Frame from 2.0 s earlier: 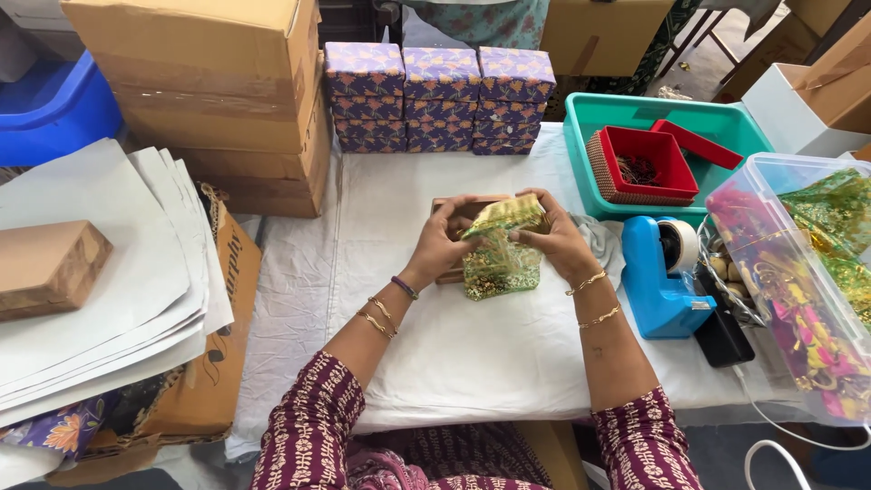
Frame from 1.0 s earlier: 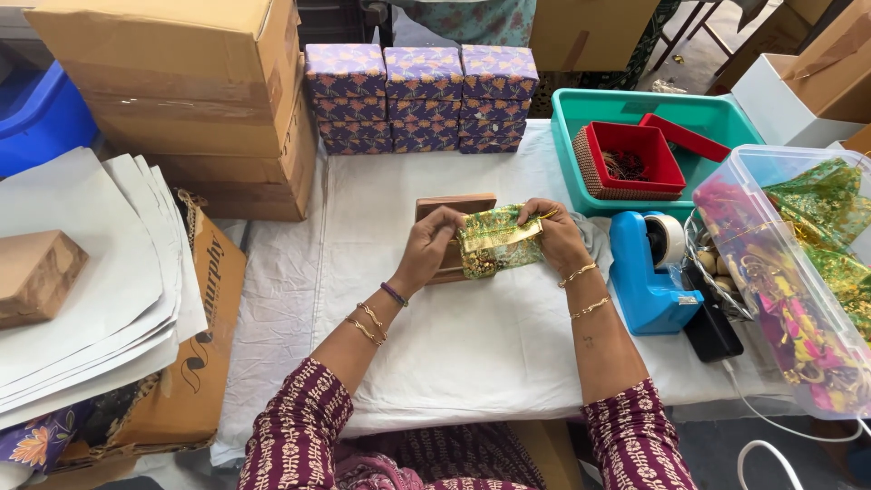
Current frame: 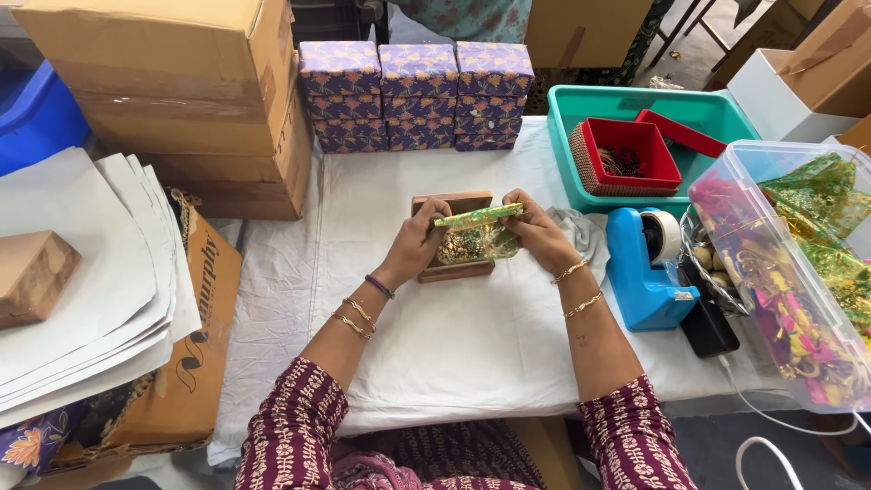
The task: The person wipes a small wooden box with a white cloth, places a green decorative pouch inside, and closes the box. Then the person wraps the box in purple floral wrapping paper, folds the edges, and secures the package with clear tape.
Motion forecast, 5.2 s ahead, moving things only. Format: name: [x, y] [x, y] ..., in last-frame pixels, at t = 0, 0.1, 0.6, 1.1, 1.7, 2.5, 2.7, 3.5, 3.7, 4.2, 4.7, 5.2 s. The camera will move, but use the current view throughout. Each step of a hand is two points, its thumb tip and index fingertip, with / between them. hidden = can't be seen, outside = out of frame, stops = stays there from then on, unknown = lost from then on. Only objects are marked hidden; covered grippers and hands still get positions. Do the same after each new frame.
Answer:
small wooden box: [453, 238] [453, 238] [453, 238] [453, 238] [453, 238] [453, 238] [453, 238] [455, 254] [450, 255] [450, 255] [450, 255] [459, 255]
green and gold pouch: [478, 235] [477, 235] [471, 239] [458, 250] [454, 252] [462, 252] [460, 254] hidden hidden hidden hidden hidden
left hand: [448, 225]/[446, 217] [443, 229]/[448, 221] [430, 243]/[455, 242] [436, 256]/[442, 252] [429, 251]/[431, 251] [458, 257]/[444, 257] [451, 233]/[446, 229] [445, 239]/[440, 247] [453, 248]/[447, 257] [381, 187]/[401, 176] [443, 226]/[445, 209] [460, 253]/[459, 228]
right hand: [503, 215]/[505, 212] [504, 216]/[507, 211] [497, 225]/[493, 219] [476, 248]/[473, 236] [473, 256]/[473, 247] [490, 231]/[487, 219] [483, 240]/[481, 233] [511, 201]/[499, 217] [493, 216]/[495, 193] [466, 241]/[482, 185] [436, 249]/[432, 229] [175, 311]/[144, 286]

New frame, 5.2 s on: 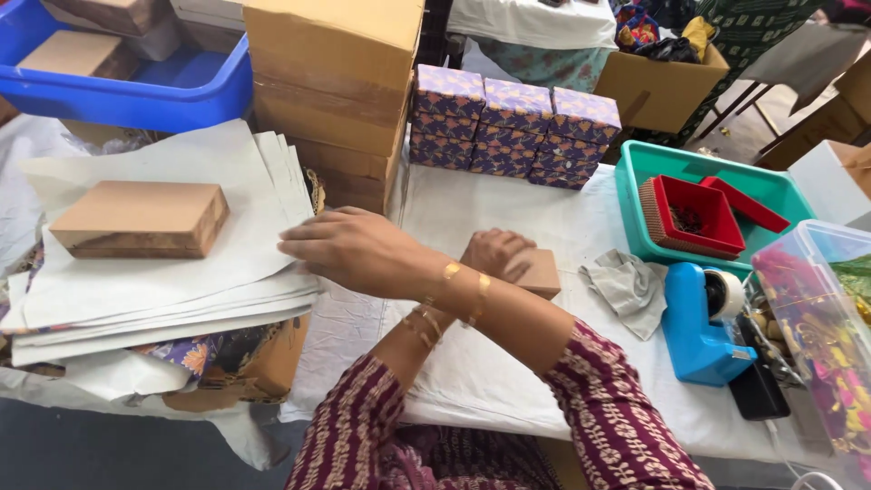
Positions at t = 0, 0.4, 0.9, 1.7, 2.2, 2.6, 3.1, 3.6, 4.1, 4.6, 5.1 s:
small wooden box: [531, 275] [519, 272] [519, 272] [519, 272] [519, 272] [534, 263] [545, 234] [517, 264] stops
purple floral wrapping paper sheet: [161, 218] [160, 221] [211, 183] [370, 143] [453, 225] [441, 207] [467, 255] [484, 274] [492, 270] [498, 263] [491, 270]
large brown taped box: [140, 219] [140, 219] [162, 191] [177, 202] [195, 213] stops
left hand: [531, 273]/[532, 250] [401, 384]/[399, 338] [239, 221]/[159, 142] [234, 232]/[159, 164] [475, 300]/[491, 246] [452, 242]/[463, 232] [504, 303]/[503, 304] [519, 321]/[517, 323] [514, 315]/[513, 319] [512, 280]/[510, 276] [505, 272]/[499, 264]
right hand: [307, 270]/[286, 243] [297, 249]/[292, 250] [307, 245]/[290, 234] [476, 169]/[486, 173] [526, 266]/[529, 252] [540, 289]/[543, 234] [587, 228]/[559, 224] [551, 235]/[534, 257] [540, 237]/[534, 241] [575, 250]/[552, 238] [534, 271]/[547, 274]

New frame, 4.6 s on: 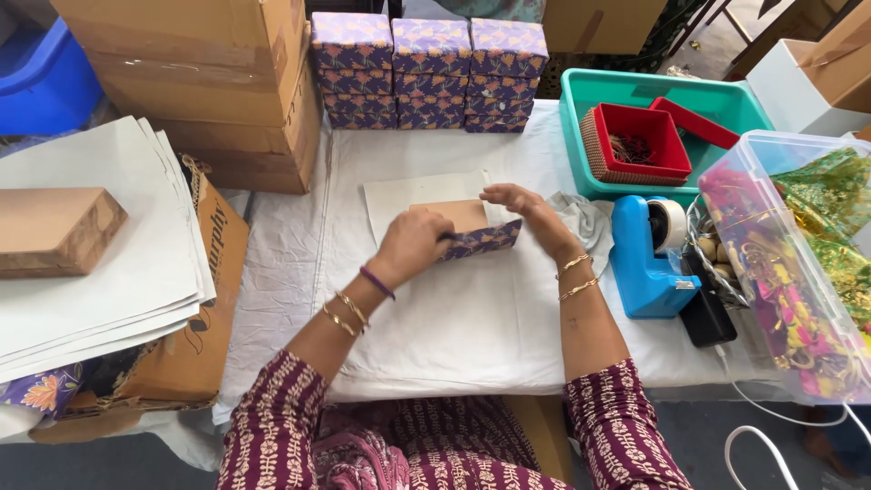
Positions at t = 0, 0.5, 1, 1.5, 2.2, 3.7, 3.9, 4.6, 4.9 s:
purple floral wrapping paper sheet: [449, 225] [444, 232] [445, 237] [444, 238] [438, 240] [433, 244] [433, 243] [443, 239] [441, 235]
left hand: [450, 243]/[448, 238] [443, 235]/[437, 227] [448, 237]/[444, 227] [448, 236]/[442, 229] [417, 193]/[407, 169] [369, 220]/[368, 218] [381, 217]/[381, 205] [435, 271]/[439, 233] [435, 266]/[439, 234]
right hand: [507, 203]/[486, 192] [472, 230]/[487, 230] [498, 242]/[496, 225] [512, 226]/[516, 196] [454, 239]/[453, 213] [450, 244]/[458, 226] [451, 243]/[458, 227] [457, 258]/[456, 218] [459, 266]/[449, 231]

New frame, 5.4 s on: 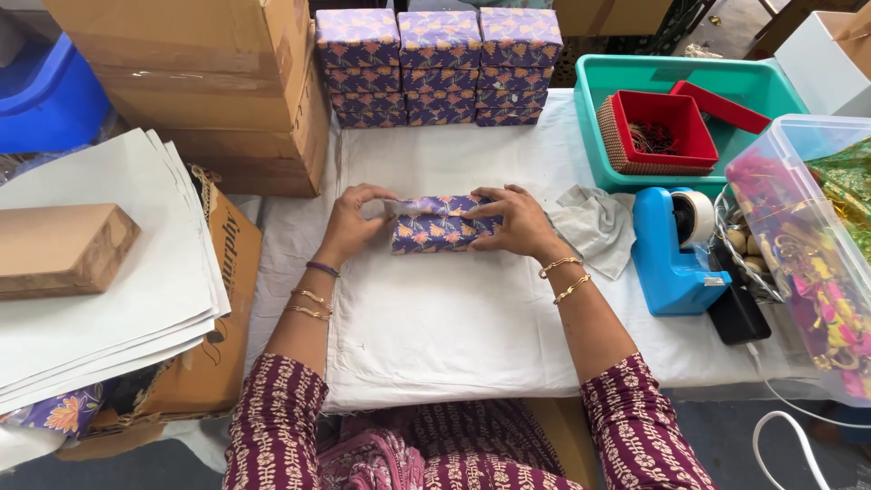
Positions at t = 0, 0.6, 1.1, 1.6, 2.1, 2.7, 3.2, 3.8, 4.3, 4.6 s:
purple floral wrapping paper sheet: [444, 225] [462, 220] [465, 216] [457, 219] [461, 219] [463, 216] stops
left hand: [389, 215]/[392, 195] [456, 252]/[451, 199] [452, 235]/[451, 205] [437, 212]/[439, 194] [429, 207]/[439, 202] [435, 217]/[441, 208] [457, 242]/[453, 208] stops
right hand: [473, 252]/[467, 219] [478, 247]/[472, 211] [483, 245]/[476, 208] [486, 247]/[481, 212] [485, 245]/[469, 210] [484, 246]/[469, 213] [512, 227]/[514, 194] [724, 279]/[734, 274] [722, 267]/[727, 267] [730, 260]/[731, 267]

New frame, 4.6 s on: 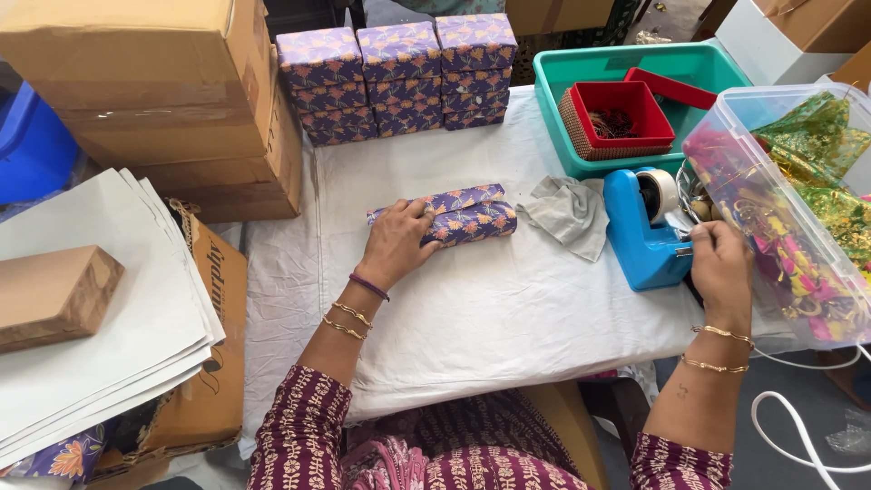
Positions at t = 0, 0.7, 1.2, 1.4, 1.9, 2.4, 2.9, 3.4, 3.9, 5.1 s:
purple floral wrapping paper sheet: [446, 218] [446, 218] [443, 219] [443, 218] [443, 220] [442, 217] [442, 217] [441, 214] [435, 220] [407, 198]
piece of clear tape: [685, 231] [722, 263] [456, 196] [446, 198] [447, 208] hidden hidden hidden hidden hidden
left hand: [438, 246]/[431, 211] [438, 247]/[430, 212] [441, 245]/[433, 215] [442, 245]/[432, 218] [440, 244]/[431, 215] [443, 243]/[431, 214] [442, 239]/[428, 198] [445, 241]/[427, 202] [406, 195]/[380, 164] [389, 192]/[392, 178]
right hand: [696, 229]/[698, 235] [697, 284]/[729, 268] [453, 202]/[461, 185] [448, 198]/[452, 175] [450, 205]/[456, 178] [448, 230]/[452, 201] [433, 251]/[440, 200] [437, 238]/[447, 192] [451, 260]/[451, 186] [418, 250]/[419, 197]

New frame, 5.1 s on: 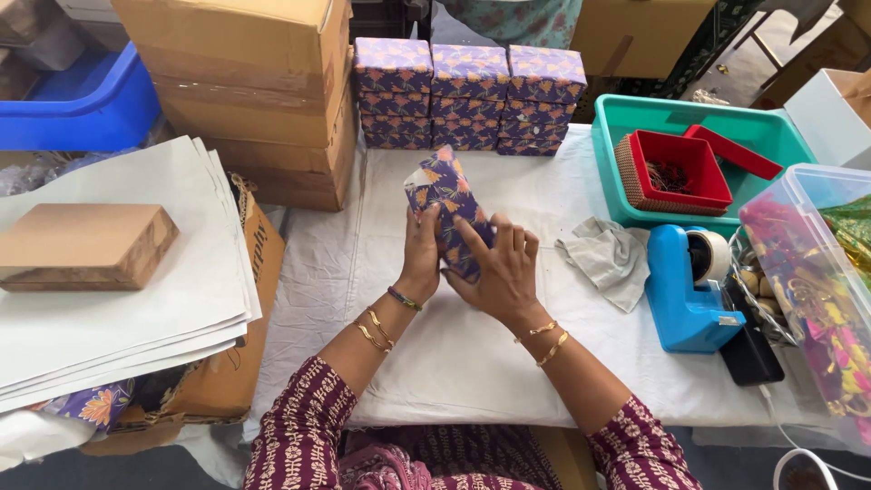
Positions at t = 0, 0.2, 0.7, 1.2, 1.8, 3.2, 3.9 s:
purple floral wrapping paper sheet: [450, 214] [454, 226] [474, 237] [474, 239] [469, 246] [462, 255] [479, 254]
left hand: [435, 204]/[439, 191] [433, 207]/[428, 194] [455, 226]/[441, 196] [433, 213]/[442, 181] [465, 225]/[472, 211] [463, 219]/[468, 225] [473, 249]/[489, 231]
right hand: [453, 266]/[464, 215] [460, 260]/[480, 207] [475, 270]/[476, 223] [474, 268]/[476, 224] [470, 272]/[500, 224] [467, 281]/[473, 241] [474, 272]/[495, 221]

